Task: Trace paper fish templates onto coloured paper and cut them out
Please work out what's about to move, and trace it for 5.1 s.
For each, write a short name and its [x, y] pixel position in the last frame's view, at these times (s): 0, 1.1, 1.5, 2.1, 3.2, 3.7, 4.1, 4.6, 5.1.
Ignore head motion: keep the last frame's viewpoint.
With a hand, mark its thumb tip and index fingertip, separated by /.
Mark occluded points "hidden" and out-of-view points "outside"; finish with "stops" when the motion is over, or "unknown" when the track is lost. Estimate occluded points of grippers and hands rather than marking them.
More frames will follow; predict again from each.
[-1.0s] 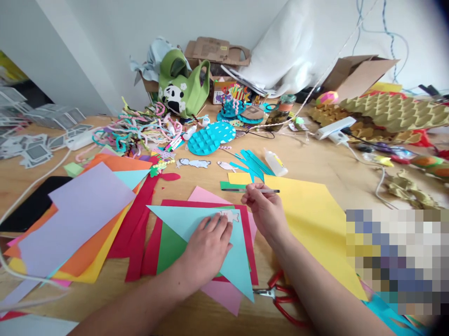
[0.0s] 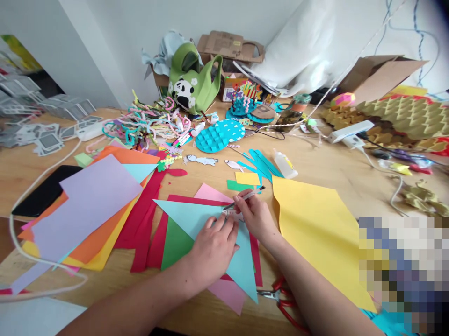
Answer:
clear pen with black end: [244, 199] [244, 198] [247, 199] [249, 199] [254, 197] [260, 202] stops
left hand: [239, 245]/[240, 222] [239, 245]/[240, 222] [239, 241]/[240, 222] [238, 237]/[241, 221] stops
right hand: [235, 196]/[236, 202] [236, 195]/[238, 203] [239, 194]/[242, 201] [238, 198]/[241, 205] [246, 197]/[248, 204] [246, 201]/[249, 208] [247, 200]/[250, 208] [249, 202]/[252, 210] [249, 204]/[253, 212]

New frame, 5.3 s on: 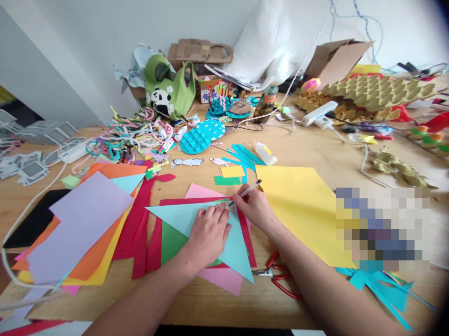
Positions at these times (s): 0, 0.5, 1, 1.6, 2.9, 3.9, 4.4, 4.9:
clear pen with black end: [245, 193] [245, 193] [249, 191] [249, 191] [250, 192] [256, 204] [254, 210] [254, 210]
right hand: [235, 195]/[239, 201] [235, 197]/[238, 202] [239, 194]/[242, 200] [240, 196]/[244, 200] [241, 196]/[246, 201] [241, 202]/[247, 208] [239, 205]/[247, 213] [239, 205]/[247, 212]

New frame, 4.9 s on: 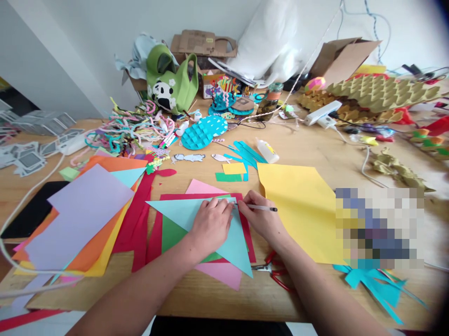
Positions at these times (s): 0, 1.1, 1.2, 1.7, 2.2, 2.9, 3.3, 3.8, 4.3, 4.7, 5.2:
clear pen with black end: [255, 207] [258, 205] [258, 205] [261, 205] [251, 187] [229, 188] [229, 187] [228, 188] stops
left hand: [232, 215]/[235, 205] [232, 215]/[235, 205] [232, 215]/[235, 205] [233, 216]/[235, 205] [236, 221]/[230, 206] [236, 226]/[230, 211] [235, 226]/[229, 217] [230, 227]/[229, 220] [228, 231]/[230, 220] stops
right hand: [240, 202]/[248, 209] [241, 202]/[248, 208] [242, 202]/[249, 209] [242, 202]/[250, 208] [232, 189]/[235, 191] [218, 187]/[222, 196] [218, 188]/[223, 195] [217, 189]/[221, 196] [215, 191]/[220, 198] stops

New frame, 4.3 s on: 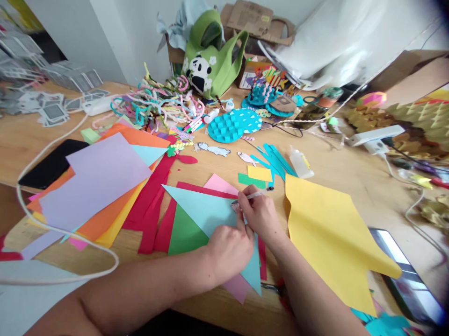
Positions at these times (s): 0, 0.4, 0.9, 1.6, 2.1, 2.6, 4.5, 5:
clear pen with black end: [253, 196] [252, 197] [252, 196] [251, 197] [251, 197] [251, 198] [261, 229] [259, 230]
right hand: [240, 193]/[242, 202] [239, 194]/[242, 203] [239, 194]/[242, 203] [238, 195]/[241, 204] [238, 196]/[241, 205] [238, 197]/[241, 206] [249, 226]/[248, 227] [247, 225]/[246, 226]

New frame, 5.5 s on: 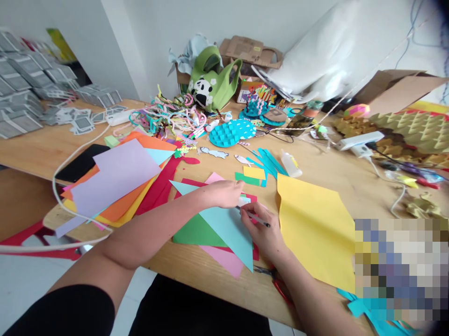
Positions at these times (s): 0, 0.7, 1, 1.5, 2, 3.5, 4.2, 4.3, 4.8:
clear pen with black end: [253, 216] [258, 215] [258, 214] [262, 214] [265, 214] [269, 212] stops
right hand: [243, 212]/[243, 215] [249, 212]/[251, 216] [248, 210]/[250, 213] [250, 210]/[254, 215] [253, 211]/[257, 215] [252, 209]/[256, 214] [255, 207]/[258, 212] stops

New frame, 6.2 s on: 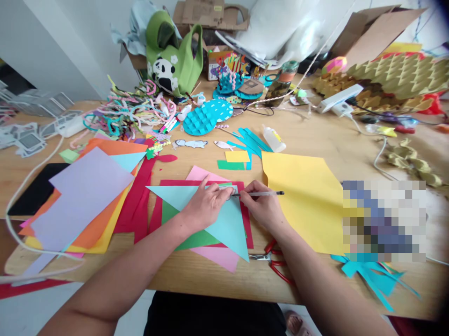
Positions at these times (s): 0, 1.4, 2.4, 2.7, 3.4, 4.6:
clear pen with black end: [257, 194] [263, 193] [265, 193] [264, 193] [263, 193] [275, 200]
right hand: [242, 193]/[246, 198] [248, 193]/[252, 197] [248, 192]/[253, 197] [248, 192]/[252, 196] [248, 192]/[252, 197] [259, 186]/[252, 183]

